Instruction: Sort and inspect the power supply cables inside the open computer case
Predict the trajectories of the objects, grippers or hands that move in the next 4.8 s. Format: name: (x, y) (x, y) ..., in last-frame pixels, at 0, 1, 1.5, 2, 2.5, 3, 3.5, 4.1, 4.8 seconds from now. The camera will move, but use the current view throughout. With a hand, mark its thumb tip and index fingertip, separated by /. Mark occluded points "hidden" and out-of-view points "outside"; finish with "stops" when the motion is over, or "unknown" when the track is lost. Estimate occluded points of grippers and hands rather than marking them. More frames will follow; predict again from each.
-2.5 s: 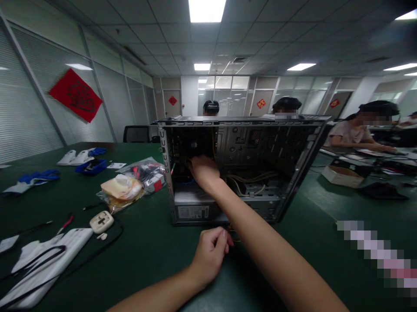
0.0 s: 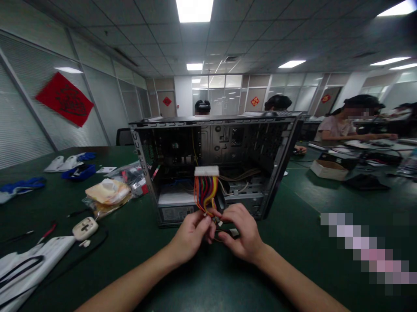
multicolored power cable bundle with white connector: (207, 191) (227, 232) (216, 248) (211, 240) (208, 226) (209, 230) (206, 230) (205, 230) (178, 173)
left hand: (210, 215)/(219, 221) (217, 250)/(209, 225) (216, 249)/(224, 266) (205, 226)/(211, 238) (200, 218)/(205, 213) (206, 221)/(208, 230) (202, 218)/(205, 225) (203, 219)/(205, 228) (195, 213)/(204, 230)
right hand: (219, 235)/(218, 221) (214, 237)/(217, 243) (204, 264)/(196, 257) (203, 255)/(197, 246) (207, 238)/(207, 244) (214, 232)/(218, 252) (217, 228)/(218, 247) (210, 233)/(209, 240) (177, 176)/(182, 179)

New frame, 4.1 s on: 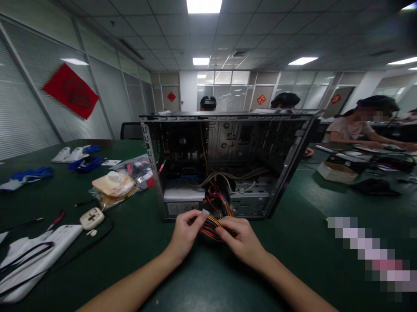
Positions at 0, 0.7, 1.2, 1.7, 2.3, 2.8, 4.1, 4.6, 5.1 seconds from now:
multicolored power cable bundle with white connector: (210, 225) (185, 168) (182, 165) (182, 164) (195, 175) (207, 186) (213, 217) stops
left hand: (209, 214)/(211, 223) (201, 208)/(208, 225) (202, 208)/(209, 227) (202, 208)/(209, 228) (205, 211)/(209, 230) (187, 192)/(192, 188) (205, 228)/(211, 233) (207, 222)/(210, 226) (207, 222)/(208, 224)
right hand: (216, 228)/(215, 235) (184, 170)/(188, 174) (181, 160)/(186, 164) (182, 160)/(186, 164) unknown

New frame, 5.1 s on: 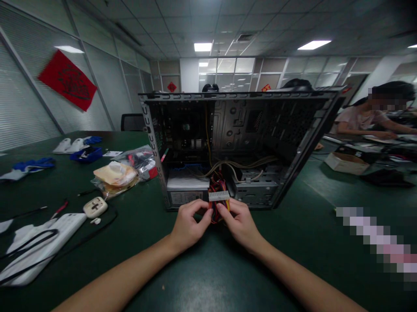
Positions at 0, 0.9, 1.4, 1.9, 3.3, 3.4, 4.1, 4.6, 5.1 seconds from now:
multicolored power cable bundle with white connector: (219, 204) (218, 205) (217, 204) (216, 206) (208, 221) (208, 225) (207, 208) (182, 155) (185, 151)
left hand: (211, 211)/(213, 213) (214, 210)/(214, 215) (215, 212)/(213, 217) (213, 211)/(213, 217) (208, 222)/(206, 223) (209, 224)/(208, 219) (210, 209)/(210, 210) (196, 199)/(202, 211) (199, 200)/(203, 218)
right hand: (218, 205)/(215, 218) (217, 206)/(216, 218) (217, 207)/(215, 217) (216, 208)/(216, 221) (215, 235)/(204, 222) (215, 233)/(204, 225) (212, 217)/(210, 222) (185, 167)/(188, 169) (184, 152)/(189, 154)

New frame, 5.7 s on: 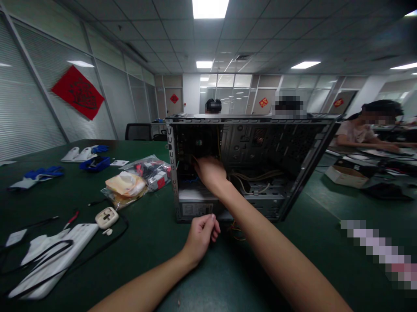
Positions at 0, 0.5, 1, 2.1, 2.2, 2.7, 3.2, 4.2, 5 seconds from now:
multicolored power cable bundle with white connector: (196, 163) (195, 162) (191, 166) (233, 224) (234, 233) (226, 217) (226, 223) (225, 220) (224, 219)
left hand: (216, 213)/(219, 234) (217, 214)/(220, 234) (219, 216)/(221, 236) (236, 234)/(238, 235) (239, 244)/(243, 237) (225, 215)/(223, 233) (231, 224)/(233, 234) (235, 230)/(235, 223) (233, 225)/(234, 225)
right hand: (197, 164)/(200, 165) (196, 163)/(198, 165) (191, 164)/(195, 165) (247, 243)/(232, 214) (243, 240)/(230, 219) (235, 219)/(223, 227) (233, 227)/(222, 227) (235, 230)/(229, 226) (233, 223)/(231, 225)

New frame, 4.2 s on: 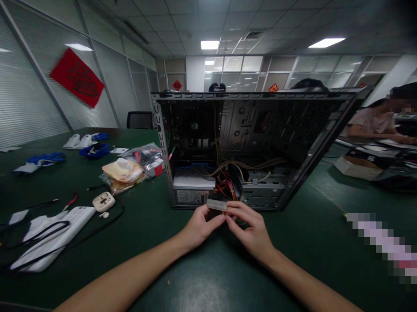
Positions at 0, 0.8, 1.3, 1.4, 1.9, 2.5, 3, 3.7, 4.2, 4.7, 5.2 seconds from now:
left hand: (228, 218)/(229, 211) (226, 213)/(228, 213) (226, 219)/(228, 216) (227, 221)/(228, 219) (221, 211)/(224, 208) (220, 210)/(220, 217) (221, 213)/(221, 218) (222, 215)/(224, 215) (224, 215)/(224, 217) stops
right hand: (228, 219)/(222, 214) (226, 212)/(224, 214) (228, 220)/(227, 224) (228, 222)/(228, 224) (234, 221)/(232, 216) (232, 210)/(224, 212) (231, 212)/(223, 212) (230, 213)/(222, 209) (229, 214)/(222, 209) (229, 214)/(222, 209) (229, 215)/(222, 213)

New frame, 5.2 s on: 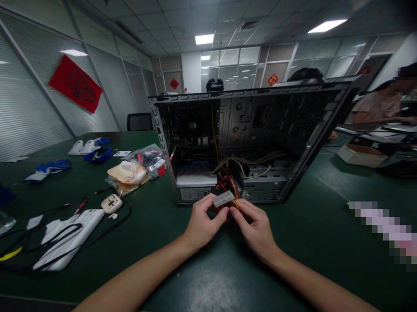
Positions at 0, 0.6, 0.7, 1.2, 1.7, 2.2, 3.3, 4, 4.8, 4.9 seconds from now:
multicolored power cable bundle with white connector: (225, 203) (224, 203) (224, 203) (222, 203) (221, 204) (220, 208) (188, 148) (191, 149) (185, 148) (187, 148)
left hand: (226, 208)/(226, 213) (226, 208)/(225, 215) (226, 208)/(226, 213) (224, 208)/(224, 212) (227, 209)/(227, 209) (223, 212)/(223, 208) (222, 203)/(225, 221) (228, 210)/(228, 229) (215, 200)/(219, 193) (211, 198)/(217, 190)
right hand: (231, 209)/(224, 207) (230, 209)/(222, 206) (229, 209)/(222, 206) (228, 210)/(223, 207) (228, 210)/(224, 204) (225, 218)/(218, 214) (186, 149)/(190, 151) (190, 146)/(194, 150) (184, 145)/(188, 150) (184, 146)/(189, 151)

